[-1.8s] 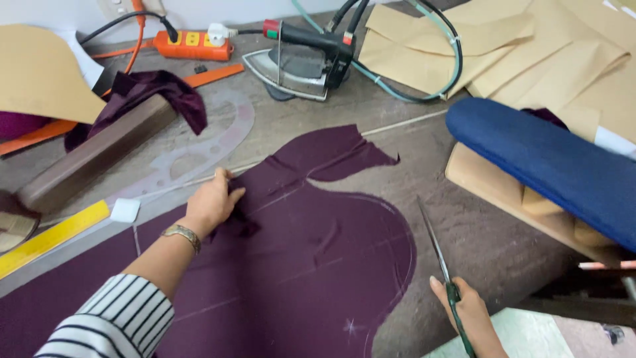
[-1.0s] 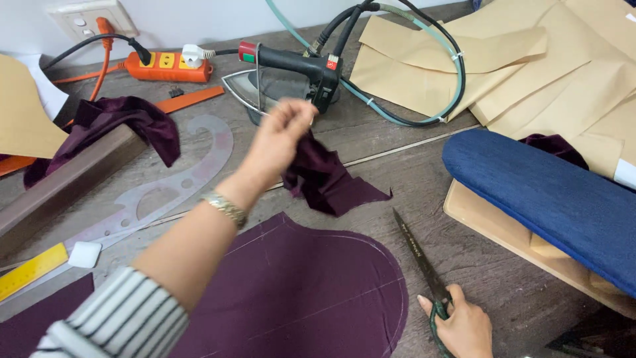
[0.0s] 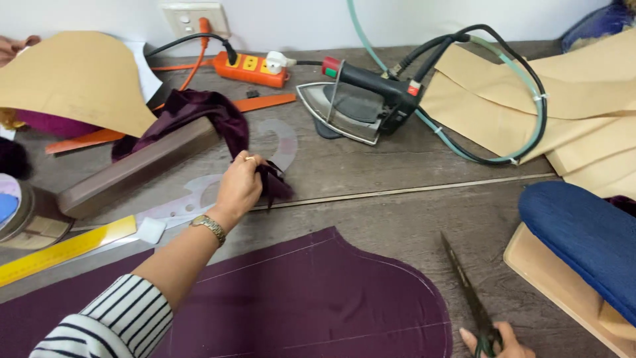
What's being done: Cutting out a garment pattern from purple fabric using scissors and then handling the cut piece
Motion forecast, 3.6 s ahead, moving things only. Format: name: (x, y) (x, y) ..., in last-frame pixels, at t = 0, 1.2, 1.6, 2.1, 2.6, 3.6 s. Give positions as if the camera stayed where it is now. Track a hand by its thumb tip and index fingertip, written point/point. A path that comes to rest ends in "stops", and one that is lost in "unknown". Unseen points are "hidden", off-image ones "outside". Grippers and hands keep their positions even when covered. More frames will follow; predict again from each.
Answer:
small curved purple fabric scrap: (270, 182) (189, 184) stops
long purple fabric offcut: (60, 298) (60, 298) outside (73, 342) (134, 104) (125, 121)
chalk-marked purple sleeve piece: (303, 308) (303, 308) (303, 308) (303, 308) (303, 308) (291, 337)
left hand: (251, 175)/(266, 166) (156, 245)/(140, 204) outside outside (111, 330)/(113, 328) outside

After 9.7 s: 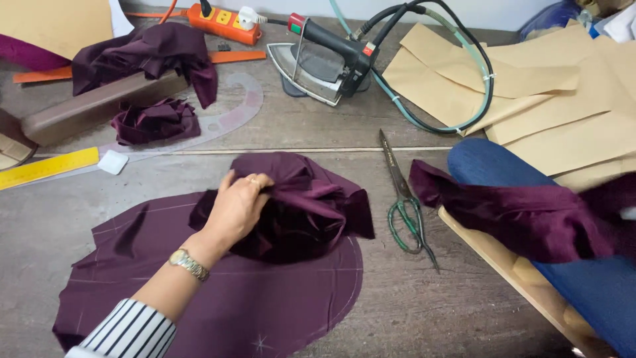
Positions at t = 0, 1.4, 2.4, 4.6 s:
large purple fabric piece: (293, 209) (326, 219) outside (162, 266)
purple velvet strip: (527, 214) (320, 239) stops
left hand: (269, 199)/(273, 187) (196, 200)/(202, 203) outside outside
right hand: (518, 197)/(536, 154) (447, 182)/(443, 167) (148, 312)/(155, 296) (397, 260)/(398, 264)

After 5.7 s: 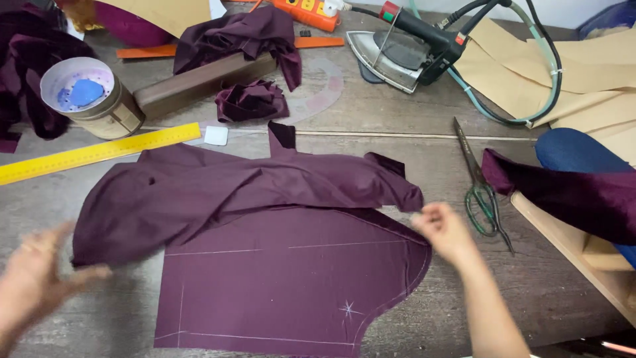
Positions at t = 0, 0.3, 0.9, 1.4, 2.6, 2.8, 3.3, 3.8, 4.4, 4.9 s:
chalk-marked purple sleeve piece: (283, 278) (287, 281) (155, 267) (6, 252) outside stops
large purple fabric piece: (248, 194) (250, 192) (250, 192) (250, 196) (287, 226) (303, 226) (289, 147) (270, 194) (261, 227) (236, 239)
left hand: (99, 272)/(75, 219) (196, 281)/(177, 272) unknown
right hand: (414, 217)/(422, 212) (394, 244)/(405, 244) (263, 242)/(263, 235) (373, 188)/(374, 173) (495, 195)/(489, 196) (465, 186)/(461, 189) (536, 139)/(523, 124) (514, 230)/(519, 216) (483, 268)/(462, 252) (456, 243)/(455, 242)

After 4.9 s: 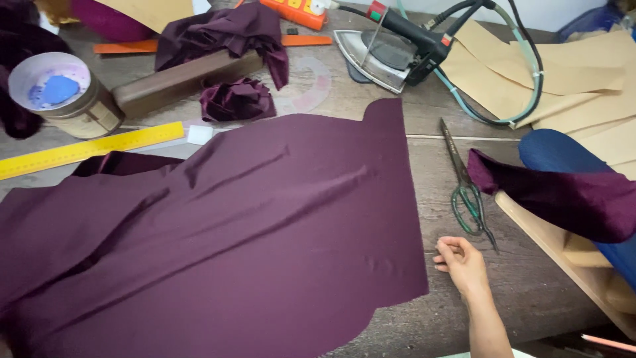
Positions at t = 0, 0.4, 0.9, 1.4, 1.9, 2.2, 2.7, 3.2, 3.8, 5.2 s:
large purple fabric piece: (219, 244) (219, 250) (228, 272) (258, 252) (246, 256) (250, 252) (234, 226) (231, 222) (247, 209) (249, 245)
small angular dark velvet scrap: (124, 162) (124, 162) (124, 162) (141, 165) (34, 162) outside outside stops
left hand: (60, 309)/(66, 276) (196, 353)/(193, 349) (225, 329)/(219, 329) (109, 168)/(98, 167) outside (15, 177)/(5, 161) (76, 178)/(64, 181) (130, 246)/(125, 222) (165, 230)/(161, 212) outside
right hand: (440, 244)/(439, 243) (409, 260)/(420, 260) (451, 264)/(458, 268) (414, 156)/(419, 153) (411, 147)/(417, 147) (412, 145)/(418, 146) (428, 139)/(430, 137) (420, 183)/(418, 181) (386, 115)/(375, 109) (415, 240)/(426, 219)

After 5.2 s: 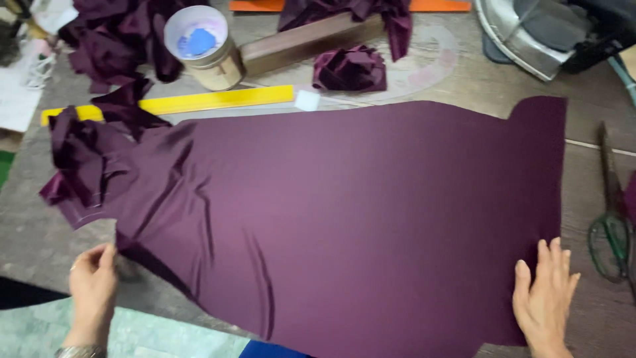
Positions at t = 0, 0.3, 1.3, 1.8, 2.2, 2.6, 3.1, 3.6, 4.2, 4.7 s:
chalk-marked purple sleeve piece: (87, 164) (87, 164) (253, 163) (347, 162) (347, 162) (347, 162) (350, 166) (351, 165) (342, 161) (342, 161)
large purple fabric piece: (343, 224) (323, 244) (323, 244) (323, 244) (323, 244) (323, 244) (323, 244) (323, 244) (323, 244) (314, 244)
left hand: (113, 245)/(121, 248) (89, 207)/(64, 214) unknown
right hand: (523, 264)/(543, 243) (521, 264)/(541, 242) (511, 241)/(504, 223) (530, 283)/(541, 263) (516, 291)/(542, 270) (538, 300)/(560, 282) (546, 246)/(551, 233) (545, 239)/(549, 231) (550, 335)/(558, 325) (499, 332)/(497, 335)

